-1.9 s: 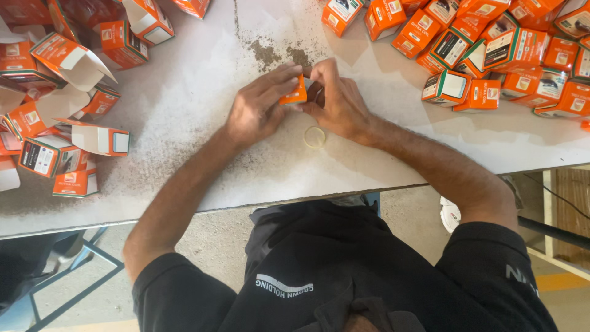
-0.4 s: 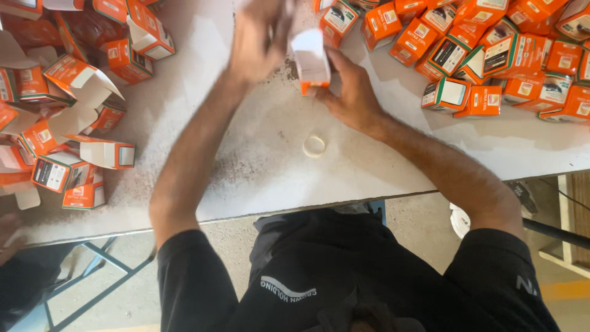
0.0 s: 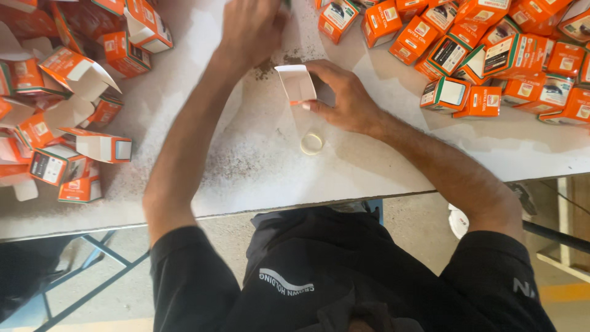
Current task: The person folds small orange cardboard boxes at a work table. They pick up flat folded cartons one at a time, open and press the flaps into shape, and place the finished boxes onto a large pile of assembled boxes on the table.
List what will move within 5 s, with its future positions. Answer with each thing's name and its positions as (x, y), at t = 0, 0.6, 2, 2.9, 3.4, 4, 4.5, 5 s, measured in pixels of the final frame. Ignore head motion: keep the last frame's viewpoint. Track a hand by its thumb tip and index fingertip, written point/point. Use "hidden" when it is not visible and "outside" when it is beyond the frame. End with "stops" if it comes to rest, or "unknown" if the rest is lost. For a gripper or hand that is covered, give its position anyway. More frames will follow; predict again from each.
small orange carton: hidden hidden hidden hidden (242, 74) (290, 90) (298, 102) (294, 95)
orange and green plastic packet: hidden hidden hidden hidden hidden (210, 40) (255, 88) (289, 97)
right hand: (305, 109)/(304, 68) (299, 116)/(301, 78) (293, 109)/(302, 87) (302, 109)/(296, 75) (290, 117)/(296, 62) (293, 113)/(295, 74) (299, 123)/(299, 88) (305, 120)/(301, 84)

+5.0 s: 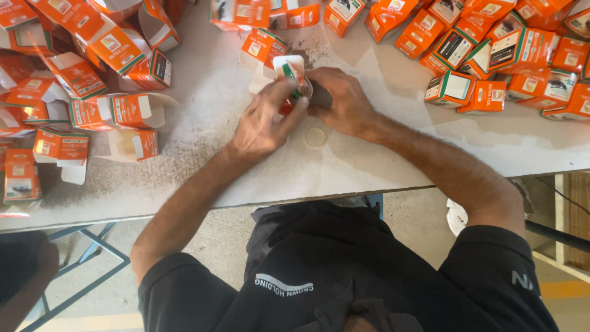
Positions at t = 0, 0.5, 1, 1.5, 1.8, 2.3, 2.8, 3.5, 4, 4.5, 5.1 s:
small orange carton: (264, 48) (264, 48) (264, 48) (264, 48) (264, 48) (243, 41) (288, 74) (299, 86) (294, 80) (281, 83) (290, 88)
left hand: (297, 116)/(304, 97) (289, 88)/(274, 59) (274, 95)/(286, 84) (293, 113)/(291, 92) (299, 110)/(292, 97) (265, 65)/(238, 28) (195, 16)/outside (293, 108)/(291, 97) (299, 91)/(296, 76) (290, 76)/(287, 67) (299, 81)/(300, 71)
right hand: (307, 113)/(304, 76) (301, 117)/(300, 75) (298, 115)/(296, 88) (302, 113)/(312, 86) (301, 112)/(313, 83) (337, 42)/outside (299, 96)/(301, 50) (301, 107)/(306, 72) (305, 105)/(308, 70) (297, 106)/(302, 67) (299, 105)/(302, 80)

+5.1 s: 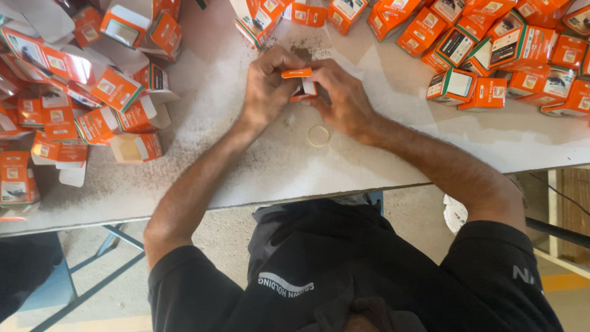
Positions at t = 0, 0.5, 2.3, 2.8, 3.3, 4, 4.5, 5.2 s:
left hand: (303, 77)/(305, 68) (303, 94)/(298, 84) outside unknown
right hand: (303, 102)/(306, 77) (304, 99)/(323, 71) (292, 115)/(297, 73) (296, 122)/(291, 80) (300, 121)/(305, 78) (301, 123)/(305, 83) (299, 116)/(312, 80) (302, 117)/(316, 94)

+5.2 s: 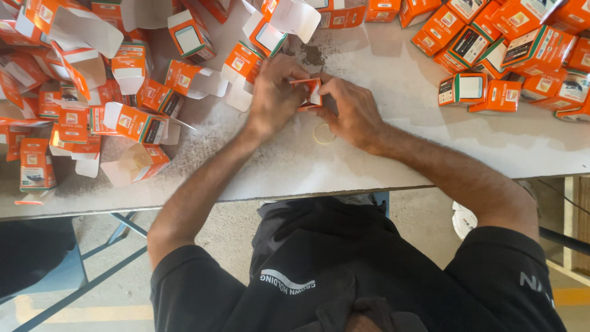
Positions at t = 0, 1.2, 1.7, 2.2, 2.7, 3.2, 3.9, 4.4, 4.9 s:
small orange carton: (289, 15) (301, 17) (323, 63) (323, 69) (320, 78) (315, 76) (313, 77) (310, 78) (318, 87)
orange and green plastic packet: hidden hidden hidden outside (316, 82) (312, 74) (311, 78) (306, 83) hidden
left hand: (305, 88)/(305, 79) (294, 33)/(291, 7) unknown
right hand: (311, 113)/(325, 90) (347, 55)/(384, 4) (321, 90)/(333, 46) (321, 95)/(331, 53) (323, 101)/(325, 64) (316, 105)/(323, 63) (320, 105)/(327, 58) (321, 106)/(313, 71) (319, 104)/(329, 80)

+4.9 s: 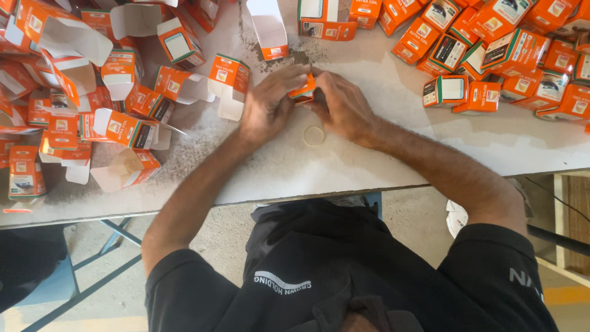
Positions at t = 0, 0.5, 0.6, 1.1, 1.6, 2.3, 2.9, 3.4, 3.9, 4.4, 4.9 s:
small orange carton: (269, 32) (269, 32) (269, 32) (304, 54) (305, 71) (302, 81) (301, 77) (299, 77) (303, 85) (306, 85) hidden
orange and green plastic packet: hidden hidden hidden hidden (251, 4) (306, 87) (304, 80) (300, 85) hidden hidden hidden
left hand: (295, 97)/(302, 77) (304, 109)/(297, 99) (301, 114)/(294, 104) (285, 78)/(296, 64) (242, 4)/outside (302, 94)/(304, 75) (303, 74)/(298, 69) (300, 77)/(298, 73) (303, 95)/(303, 80) (309, 115)/(296, 101) (317, 39)/outside
right hand: (307, 107)/(315, 83) (306, 106)/(316, 77) (307, 107)/(310, 76) (312, 86)/(340, 29) (307, 96)/(312, 55) (308, 102)/(307, 69) (307, 101)/(316, 60) (309, 99)/(303, 73) (313, 98)/(321, 74) (307, 101)/(315, 68) (337, 56)/(350, 37)

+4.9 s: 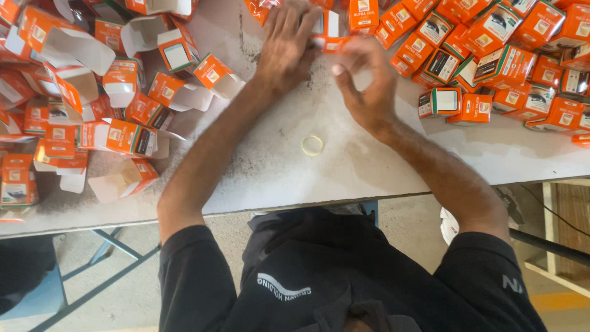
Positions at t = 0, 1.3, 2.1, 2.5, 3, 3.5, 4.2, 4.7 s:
small orange carton: (324, 30) (303, 89) (302, 89) (298, 87) (297, 88) (301, 96) (304, 86) hidden
small orange carton: (213, 73) (213, 73) (213, 73) (213, 73) (213, 73) (213, 73) (213, 73) (311, 67)
orange and green plastic packet: (259, 9) (270, 57) (303, 95) (300, 92) (293, 91) hidden hidden hidden
left hand: (317, 52)/(317, 10) (275, 66)/(267, 56) (297, 94)/(297, 83) (296, 81)/(293, 78) (283, 88)/(295, 79) (301, 109)/(305, 85) (277, 112)/(284, 92) (300, 64)/(304, 57)
right hand: (337, 69)/(349, 50) (307, 111)/(308, 78) (305, 114)/(304, 79) (301, 111)/(313, 71) (308, 108)/(300, 84) (307, 107)/(319, 83) (318, 95)/(319, 60) (306, 99)/(324, 44)

